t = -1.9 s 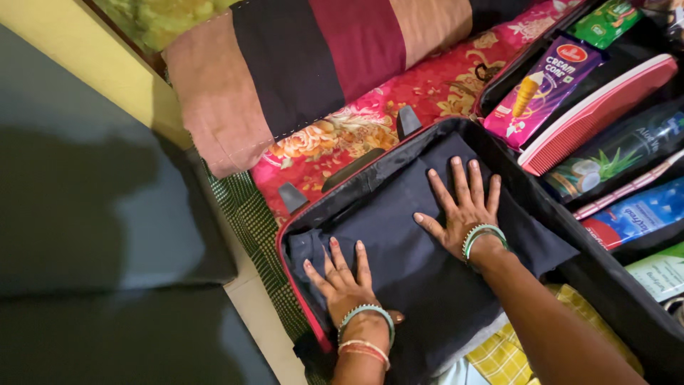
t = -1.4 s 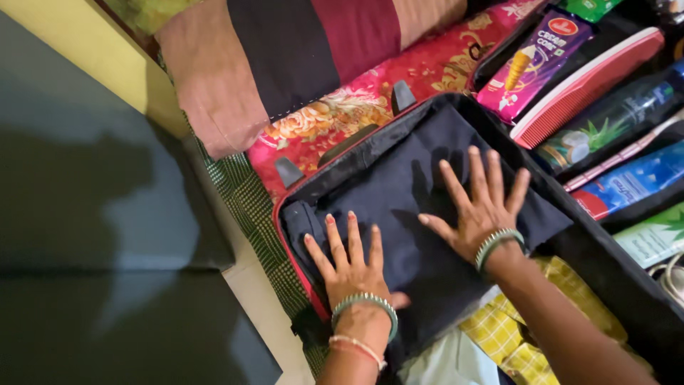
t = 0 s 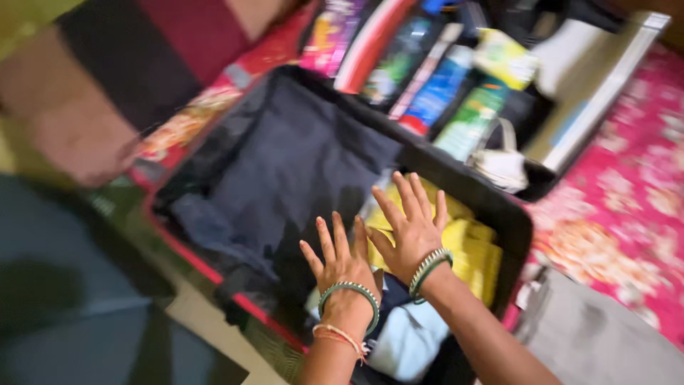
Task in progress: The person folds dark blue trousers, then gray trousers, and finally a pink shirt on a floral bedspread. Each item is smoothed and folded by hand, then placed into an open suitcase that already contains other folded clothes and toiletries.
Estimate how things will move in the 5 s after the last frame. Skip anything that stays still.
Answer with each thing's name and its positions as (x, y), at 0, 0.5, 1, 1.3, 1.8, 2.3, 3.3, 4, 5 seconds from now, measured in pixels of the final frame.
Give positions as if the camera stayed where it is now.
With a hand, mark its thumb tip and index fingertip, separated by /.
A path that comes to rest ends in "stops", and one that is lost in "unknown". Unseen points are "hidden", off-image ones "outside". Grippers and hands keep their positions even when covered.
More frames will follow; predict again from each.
gray trousers: (598, 342) (598, 342) outside outside outside hidden hidden hidden hidden
left hand: (378, 271)/(357, 214) outside/(564, 356) outside outside outside unknown
right hand: (372, 232)/(378, 190) outside/(585, 373) outside outside outside unknown

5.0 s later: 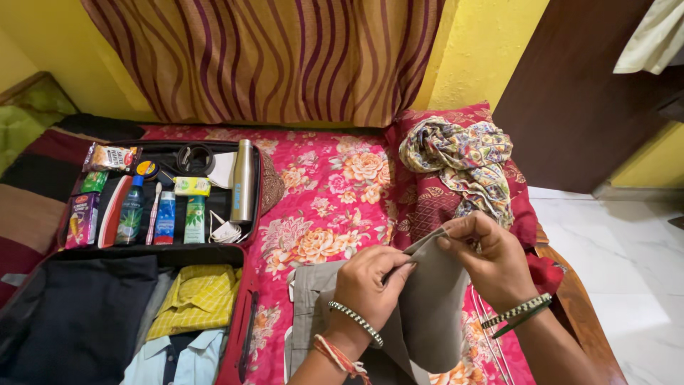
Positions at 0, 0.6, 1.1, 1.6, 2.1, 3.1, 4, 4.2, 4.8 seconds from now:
gray trousers: (411, 315) (432, 272) (491, 263) (471, 273) (421, 308) (511, 240) (518, 228) (529, 234) (447, 313)
left hand: (409, 265)/(405, 261) (381, 273)/(377, 268) (372, 221)/(370, 213) (386, 240)/(385, 238) (442, 249)/(443, 243) (403, 262)/(404, 253) (370, 241)/(367, 241) (372, 232)/(368, 222) (458, 242)/(464, 233)
right hand: (443, 244)/(450, 238) (524, 189)/(538, 186) (661, 174)/outside (623, 190)/(621, 191) (436, 267)/(434, 240) (644, 124)/(637, 123) (654, 132)/(656, 131) (683, 137)/(674, 143) (453, 260)/(443, 227)

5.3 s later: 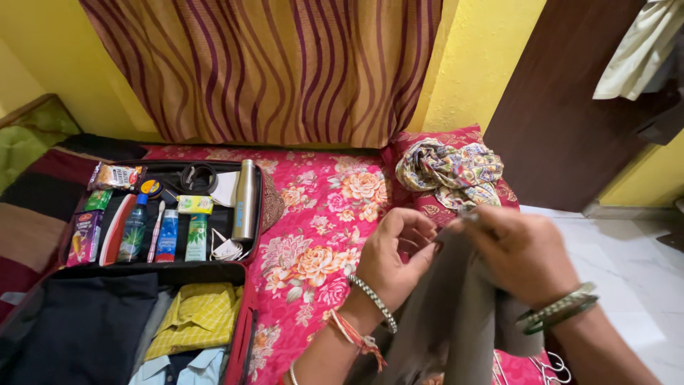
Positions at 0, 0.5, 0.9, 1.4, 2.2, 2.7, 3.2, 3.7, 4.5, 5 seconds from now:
gray trousers: (454, 315) (479, 279) (476, 288) (478, 289) (444, 319) (484, 296) (496, 298) (500, 294) (471, 269) (474, 304)
left hand: (432, 247)/(423, 230) (411, 263)/(408, 255) (405, 264)/(397, 259) (411, 260)/(410, 253) (381, 312)/(384, 277) (420, 343)/(384, 302) (397, 313)/(395, 296) (437, 322)/(391, 278) (371, 228)/(361, 214) (367, 288)/(388, 284)
right hand: (463, 225)/(462, 222) (523, 178)/(528, 175) (548, 174)/(551, 175) (549, 204)/(557, 197) (477, 249)/(470, 243) (541, 208)/(532, 207) (559, 202)/(550, 201) (559, 199)/(552, 196) (556, 198)/(555, 199) (546, 220)/(542, 228)

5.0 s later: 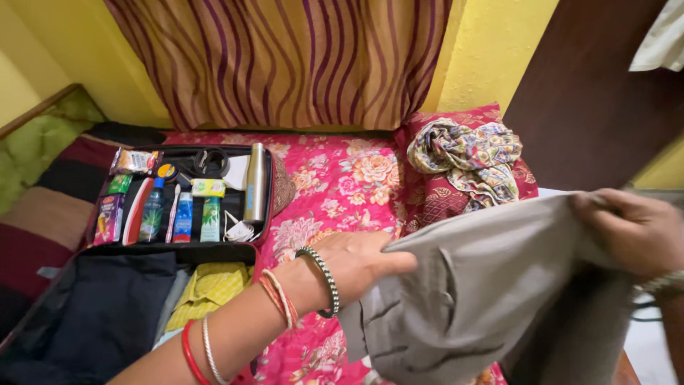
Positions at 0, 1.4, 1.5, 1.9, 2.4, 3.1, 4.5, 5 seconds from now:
gray trousers: (492, 289) (364, 328) (362, 328) (375, 323) (366, 310) (362, 308) (380, 275) (384, 269)
left hand: (378, 270)/(401, 266) (366, 287)/(384, 272) (368, 287)/(383, 270) (358, 274)/(368, 270) (356, 260)/(361, 255) (363, 245)/(375, 236) (360, 206)/(369, 198) (361, 204)/(371, 197)
right hand: (577, 202)/(573, 210) (417, 306)/(418, 282) (418, 306)/(418, 287) (427, 277)/(427, 271) (408, 258)/(405, 249) (388, 238)/(383, 227) (427, 282)/(423, 265) (364, 304)/(371, 298)

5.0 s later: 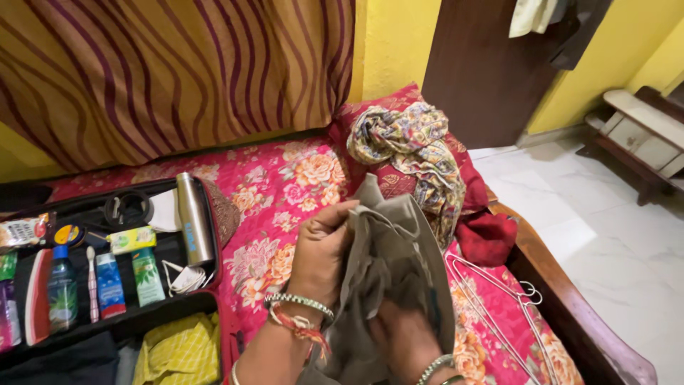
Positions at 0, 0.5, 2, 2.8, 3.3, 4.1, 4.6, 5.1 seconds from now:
gray trousers: (390, 273) (402, 259) (413, 316) (408, 312) (404, 315) (387, 312) (398, 317) (403, 309)
left hand: (357, 215)/(365, 205) (351, 204)/(355, 190) (394, 258)/(396, 252) (387, 260)/(391, 253) (371, 255)/(375, 249) (372, 250)/(378, 240) (374, 257)/(380, 250) (380, 262)/(383, 246)
right hand: (374, 314)/(377, 305) (419, 261)/(423, 252) (435, 261)/(420, 245) (422, 255)/(413, 243) (420, 259)/(413, 241) (394, 251)/(387, 232) (407, 257)/(401, 231) (416, 268)/(410, 251)

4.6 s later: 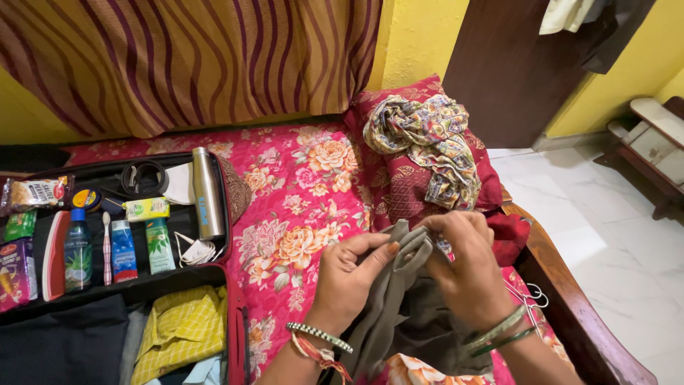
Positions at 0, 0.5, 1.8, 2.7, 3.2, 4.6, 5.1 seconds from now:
gray trousers: (411, 310) (419, 301) (499, 243) (436, 210) (398, 193) (337, 289) (331, 295)
left hand: (392, 249)/(398, 242) (399, 253)/(404, 237) (287, 272)/(297, 261) (214, 138)/(232, 139) (175, 121)/(192, 119) (274, 377)/(275, 374) (284, 339)/(279, 335)
right hand: (426, 252)/(423, 224) (434, 263)/(432, 245) (580, 139)/(609, 112) (611, 138)/(610, 123) (596, 144)/(589, 128) (377, 209)/(363, 200) (339, 255)/(330, 248)

